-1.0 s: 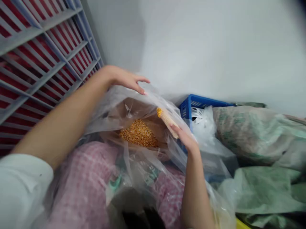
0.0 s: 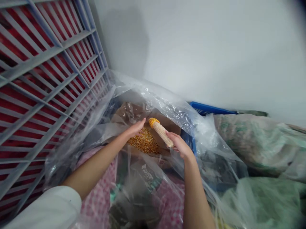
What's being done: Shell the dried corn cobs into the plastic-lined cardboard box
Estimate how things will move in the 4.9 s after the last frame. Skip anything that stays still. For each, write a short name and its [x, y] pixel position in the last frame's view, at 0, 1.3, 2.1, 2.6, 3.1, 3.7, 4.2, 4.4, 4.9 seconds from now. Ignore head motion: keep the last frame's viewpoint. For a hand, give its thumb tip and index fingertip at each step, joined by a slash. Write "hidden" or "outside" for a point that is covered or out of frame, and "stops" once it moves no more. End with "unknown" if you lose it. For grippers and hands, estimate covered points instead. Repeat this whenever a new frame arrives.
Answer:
partly shelled corn cob: [161, 132] [149, 131] [148, 131] [148, 132] [148, 130] [148, 131] [147, 133] [147, 132] [149, 130]
left hand: [148, 118]/[149, 124] [144, 120]/[147, 119] [144, 121]/[146, 118] [141, 116]/[145, 117] [142, 116]/[146, 117] [141, 116]/[144, 116] [141, 117]/[143, 116] [141, 116]/[143, 116] [146, 115]/[146, 117]
right hand: [165, 131]/[164, 137] [151, 131]/[151, 138] [150, 131]/[150, 138] [149, 131]/[149, 138] [149, 130]/[149, 137] [148, 132]/[147, 138] [147, 133]/[146, 140] [147, 132]/[146, 138] [149, 130]/[148, 136]

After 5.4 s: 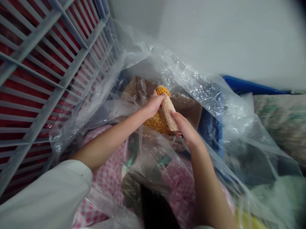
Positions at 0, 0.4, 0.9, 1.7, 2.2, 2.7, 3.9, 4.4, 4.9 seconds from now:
partly shelled corn cob: [168, 109] [167, 110] [165, 112] [164, 113] [162, 115] stops
left hand: [167, 95]/[165, 91] [162, 93]/[162, 91] [160, 95]/[159, 94] [157, 92]/[158, 93] [156, 95]/[154, 95] [155, 96]/[152, 96] [157, 95]/[155, 96] [157, 93]/[155, 95] [157, 95]/[154, 97]
right hand: [170, 111]/[166, 117] [168, 111]/[165, 118] [167, 114]/[163, 118] [164, 115]/[161, 120] [163, 117]/[160, 121] stops

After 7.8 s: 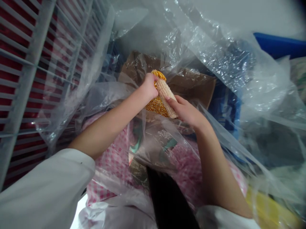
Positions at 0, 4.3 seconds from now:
left hand: [158, 74]/[159, 72] [166, 66]/[165, 71]

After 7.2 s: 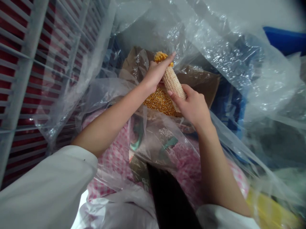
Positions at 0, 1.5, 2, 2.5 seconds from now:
partly shelled corn cob: [171, 80] [172, 79] [173, 80] [177, 76]

